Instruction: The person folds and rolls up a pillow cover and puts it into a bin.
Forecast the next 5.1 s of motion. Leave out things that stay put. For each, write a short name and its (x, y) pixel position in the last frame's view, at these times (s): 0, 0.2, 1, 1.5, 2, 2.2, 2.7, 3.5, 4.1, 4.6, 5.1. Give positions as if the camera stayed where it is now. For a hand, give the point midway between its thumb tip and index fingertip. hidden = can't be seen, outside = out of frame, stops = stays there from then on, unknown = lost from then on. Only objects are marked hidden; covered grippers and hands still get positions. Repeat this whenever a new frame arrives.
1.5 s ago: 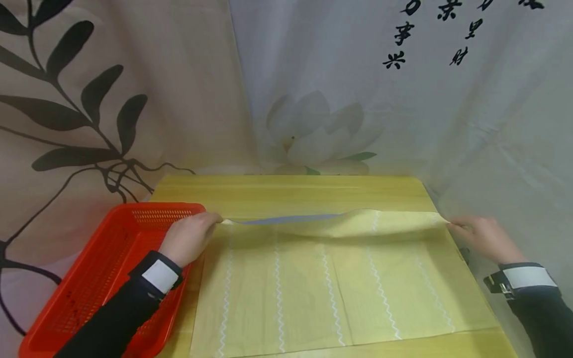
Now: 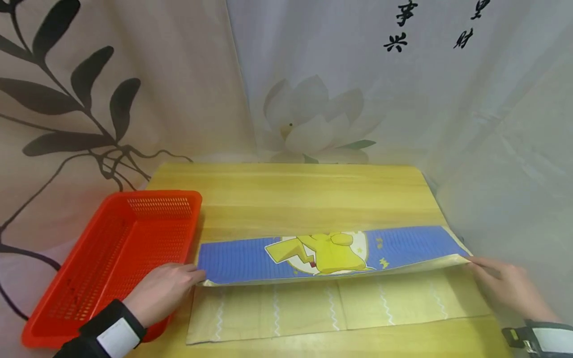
left hand: (195, 285) (193, 291) (192, 295) (204, 316) (203, 316) (203, 319) (217, 299) (253, 261) (253, 255) (254, 266) (255, 266)
right hand: (463, 264) (462, 272) (471, 276) (462, 295) (459, 302) (460, 296) (444, 288) (402, 266) (394, 258) (401, 243) (400, 236)

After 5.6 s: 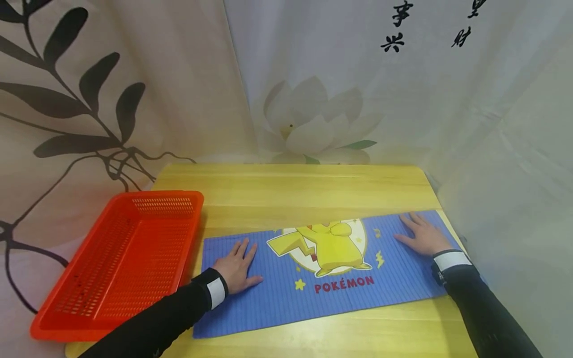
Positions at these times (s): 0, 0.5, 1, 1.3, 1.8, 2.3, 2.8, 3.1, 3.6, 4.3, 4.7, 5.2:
blue and yellow Pikachu pillow cover: (333, 271) (332, 262) (332, 259) (332, 259) (333, 260) (329, 253) (329, 245) stops
left hand: (255, 262) (255, 261) (256, 260) (263, 265) (258, 280) (261, 286) (275, 285) (275, 285) (276, 285) (250, 271) (234, 276) (230, 278)
right hand: (394, 226) (388, 215) (386, 211) (384, 219) (371, 243) (365, 231) (362, 215) (363, 215) (367, 218) (317, 241) (270, 296) (241, 336)

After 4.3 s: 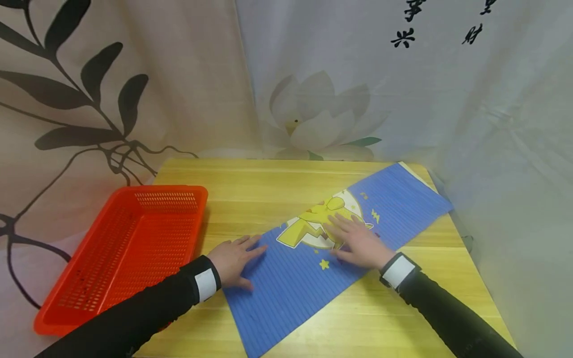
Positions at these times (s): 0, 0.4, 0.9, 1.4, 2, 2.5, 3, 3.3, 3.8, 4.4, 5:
left hand: (256, 268) (240, 273) (235, 275) (230, 280) (228, 280) (228, 277) (231, 272) (235, 262) (246, 251) (258, 250) (262, 250)
right hand: (324, 238) (277, 292) (248, 333) (243, 345) (246, 341) (246, 338) (245, 331) (249, 319) (264, 305) (252, 326) (252, 321)

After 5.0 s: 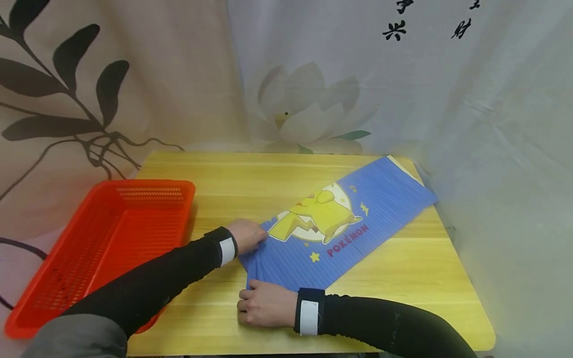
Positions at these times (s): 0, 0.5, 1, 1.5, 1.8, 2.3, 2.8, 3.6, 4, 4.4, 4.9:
left hand: (252, 245) (239, 236) (250, 231) (250, 230) (249, 231) (255, 227) (256, 228) (246, 250) stops
right hand: (243, 317) (245, 315) (242, 315) (250, 304) (270, 293) (288, 292) (297, 300) (287, 301) (275, 307) (265, 312) (268, 313)

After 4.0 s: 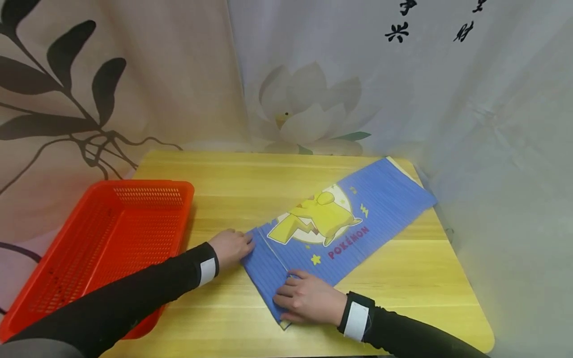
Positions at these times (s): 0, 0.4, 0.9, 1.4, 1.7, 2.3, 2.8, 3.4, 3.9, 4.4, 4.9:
blue and yellow Pikachu pillow cover: (332, 234) (332, 234) (332, 234) (333, 234) (334, 231) (337, 228) (338, 227) (340, 226) stops
left hand: (243, 249) (243, 250) (244, 251) (242, 251) (242, 246) (257, 231) (259, 225) (277, 219) (268, 227) (271, 231) (272, 231)
right hand: (276, 310) (265, 315) (269, 316) (272, 315) (276, 310) (292, 293) (303, 282) (314, 275) (318, 269) (326, 265) (306, 289)

